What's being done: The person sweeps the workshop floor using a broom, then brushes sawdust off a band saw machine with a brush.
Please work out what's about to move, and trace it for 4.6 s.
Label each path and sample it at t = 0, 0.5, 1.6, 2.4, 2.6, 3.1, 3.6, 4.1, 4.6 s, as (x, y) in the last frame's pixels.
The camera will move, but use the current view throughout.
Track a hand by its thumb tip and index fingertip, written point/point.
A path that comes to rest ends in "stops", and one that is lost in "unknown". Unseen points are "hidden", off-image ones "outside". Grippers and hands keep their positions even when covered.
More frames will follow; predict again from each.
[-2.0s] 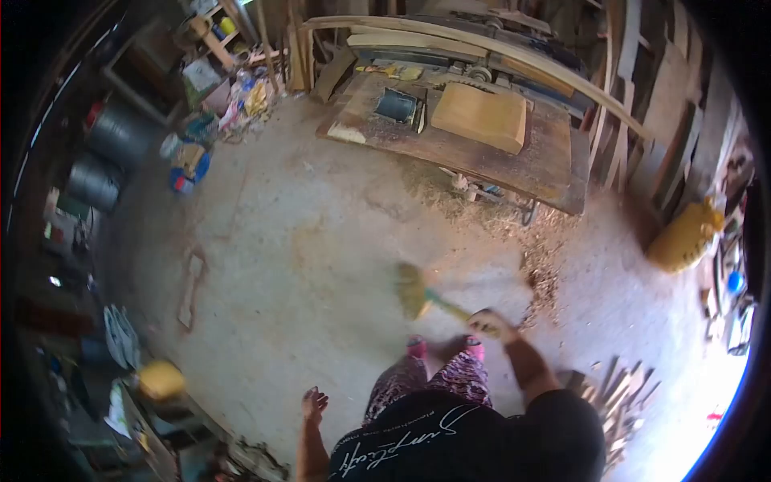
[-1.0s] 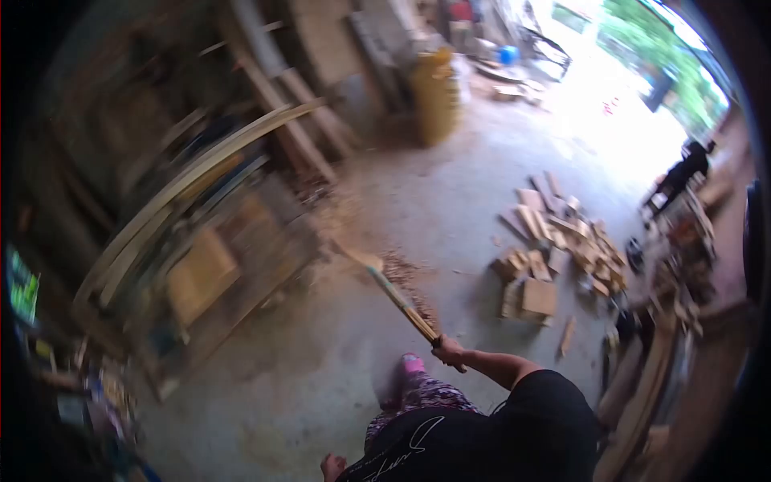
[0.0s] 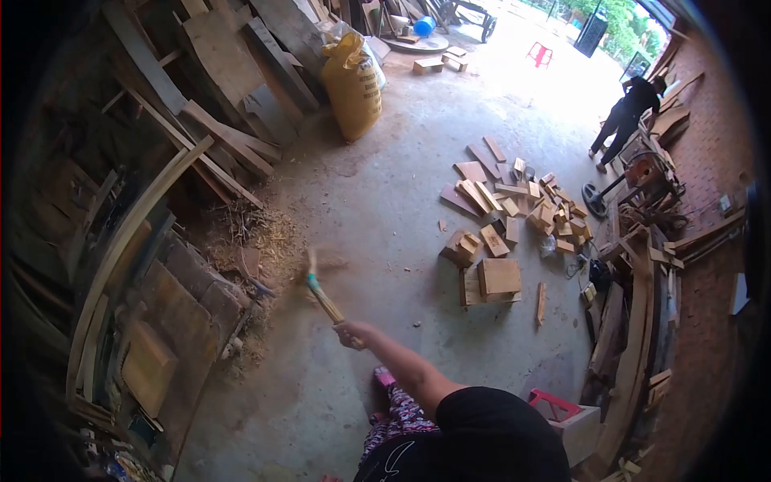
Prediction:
straw broom with green-banded handle: (318, 290) (468, 336) (388, 278) (379, 192) (443, 183) (395, 169) (485, 164) (394, 144) (457, 121)
small wood scrap: (442, 225) (442, 225) (442, 225) (442, 225) (442, 225) (442, 225) (442, 225) (365, 205) (343, 213)
left hand: (323, 459)/(325, 460) (318, 435)/(317, 435) (323, 411)/(323, 413) (309, 299)/(309, 303) (318, 303)/(318, 308) (365, 288)/(363, 295) (371, 246)/(368, 253) (372, 249)/(370, 256) (360, 224)/(360, 228)
right hand: (333, 327)/(340, 329) (468, 393)/(473, 394) (429, 351)/(432, 350) (419, 254)/(419, 251) (450, 236)/(454, 237) (440, 193)/(441, 200) (493, 195)/(495, 193) (439, 164)/(444, 165) (459, 143)/(465, 142)

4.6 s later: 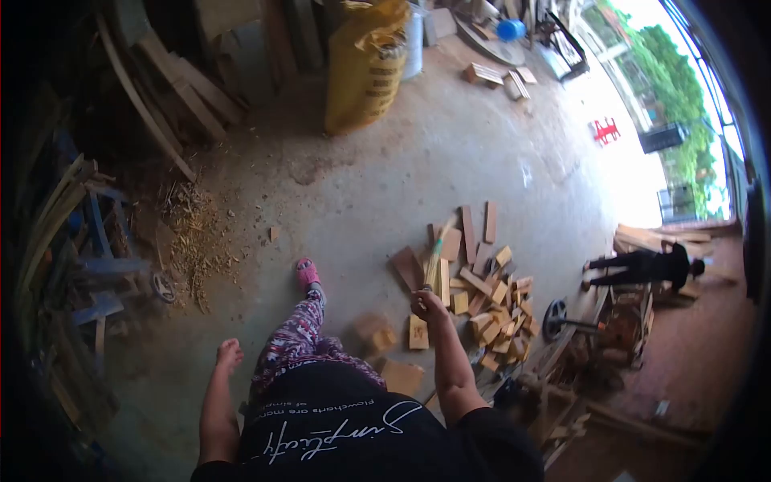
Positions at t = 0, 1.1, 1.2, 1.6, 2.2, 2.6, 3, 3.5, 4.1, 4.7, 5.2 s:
straw broom with green-banded handle: (435, 255) (408, 111) (373, 111) (296, 70) (313, 74) (316, 49) (275, 77) (288, 48) (216, 61) (210, 88) (156, 128)
left hand: (237, 341)/(237, 341) (260, 234)/(260, 236) (266, 220)/(266, 222) (268, 198)/(268, 201) (239, 153)/(238, 155) (212, 154)/(212, 159) (211, 181)/(211, 188) (226, 158)/(228, 165) (215, 187)/(218, 197) (210, 207)/(211, 212) (225, 220)/(225, 223)
right hand: (412, 294)/(420, 298) (400, 137)/(404, 140) (367, 148)/(369, 149) (347, 94)/(340, 95) (299, 93)/(301, 95) (321, 68)/(321, 72) (275, 101)/(284, 103) (298, 72)/(302, 73) (259, 67)/(259, 70) (254, 92)/(257, 93) (196, 111)/(202, 106)

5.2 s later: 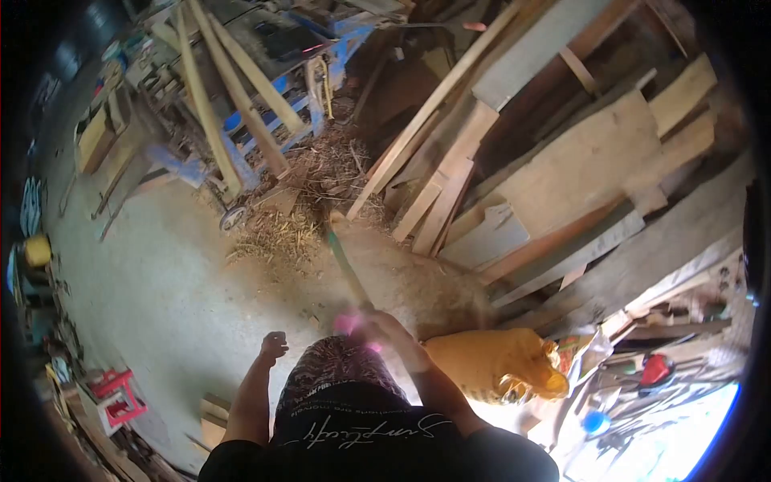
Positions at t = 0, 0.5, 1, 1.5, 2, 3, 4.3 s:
straw broom with green-banded handle: (342, 260) (336, 288) (284, 389) (281, 398) (236, 388) (182, 324) (170, 324)
left hand: (284, 340)/(283, 338) (289, 351)/(290, 349) (337, 432)/(339, 432) (331, 452)/(333, 451) (286, 455)/(289, 454) unknown
right hand: (367, 317)/(373, 325) (377, 338)/(385, 340) (374, 400)/(376, 395) (333, 384)/(337, 382) (281, 406)/(288, 408) (185, 341)/(190, 342) (203, 364)/(207, 368)

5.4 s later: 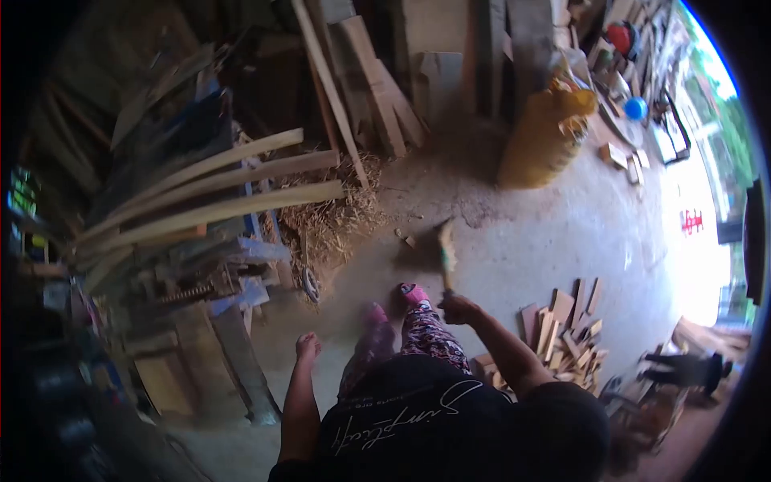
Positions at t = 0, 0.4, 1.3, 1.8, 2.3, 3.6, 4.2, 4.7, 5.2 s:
straw broom with green-banded handle: (447, 261) (383, 248) (510, 192) (548, 218) (599, 207) (630, 190) (671, 184) (656, 173) (651, 138)
left hand: (316, 336)/(314, 333) (325, 337)/(323, 334) (390, 259)/(390, 256) (438, 229)/(436, 229) (484, 209)/(481, 211) (593, 201)/(590, 202) (614, 168)/(611, 168) (638, 184)/(634, 184) (633, 194)/(631, 195)
right hand: (436, 305)/(437, 307) (416, 321)/(411, 314) (532, 268)/(534, 272) (533, 249)/(536, 252) (603, 259)/(605, 261) (641, 222)/(639, 223) (676, 209)/(677, 211) (659, 196)/(661, 196) (669, 165)/(669, 166)

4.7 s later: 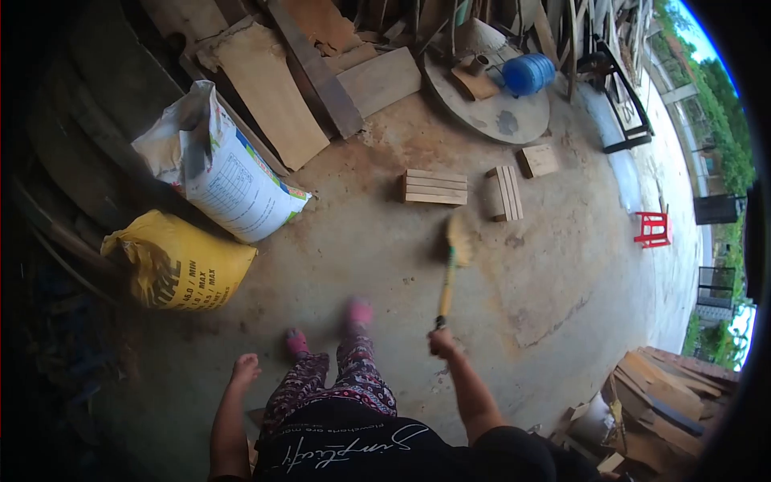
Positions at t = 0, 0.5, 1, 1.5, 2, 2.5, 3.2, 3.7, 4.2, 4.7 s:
straw broom with green-banded handle: (452, 265) (334, 228) (353, 155) (326, 184) (288, 233) (358, 189) (318, 265) (256, 349) (279, 344) (215, 400)
left hand: (256, 362)/(256, 359) (261, 371)/(261, 369) (238, 364)/(238, 362) (244, 345)/(245, 343) (233, 363)/(234, 361) (235, 372)/(235, 370) (275, 418)/(274, 415) (275, 432)/(275, 430) (234, 454)/(230, 449) (243, 459)/(243, 457)
right hand: (429, 334)/(433, 336) (406, 308)/(408, 309) (355, 217)/(359, 216) (388, 277)/(396, 268) (356, 286)/(363, 284) (357, 256)/(361, 257) (349, 330)/(354, 325) (348, 398)/(350, 385) (297, 401)/(292, 396) (279, 447)/(284, 447)

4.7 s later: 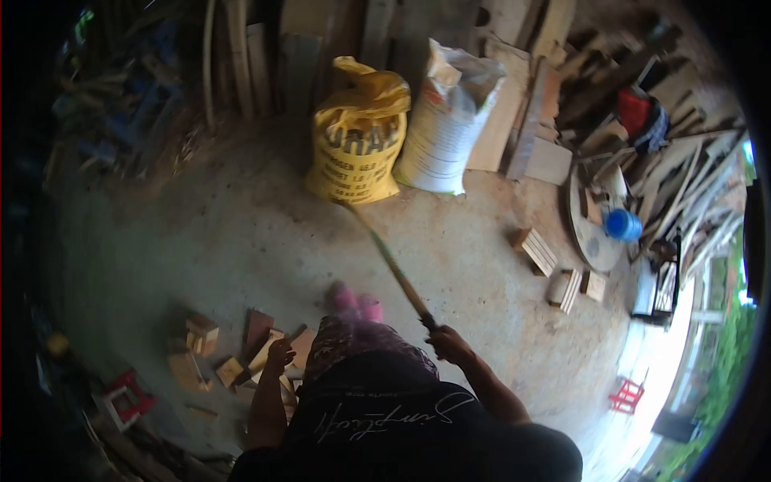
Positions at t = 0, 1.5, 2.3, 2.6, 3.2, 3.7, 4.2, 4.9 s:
straw broom with green-banded handle: (388, 257) hidden (112, 151) (148, 163) (99, 170) (74, 249) hidden (36, 290)
left hand: (287, 344)/(287, 342) (175, 324)/(174, 326) (124, 276)/(124, 275) (109, 249)/(109, 249) (100, 252)/(102, 253) (103, 291)/(104, 289) unknown
right hand: (428, 338)/(433, 340) (190, 244)/(194, 241) (119, 178)/(120, 181) (145, 180)/(146, 177) (111, 203)/(111, 201) (80, 247)/(79, 244) unknown

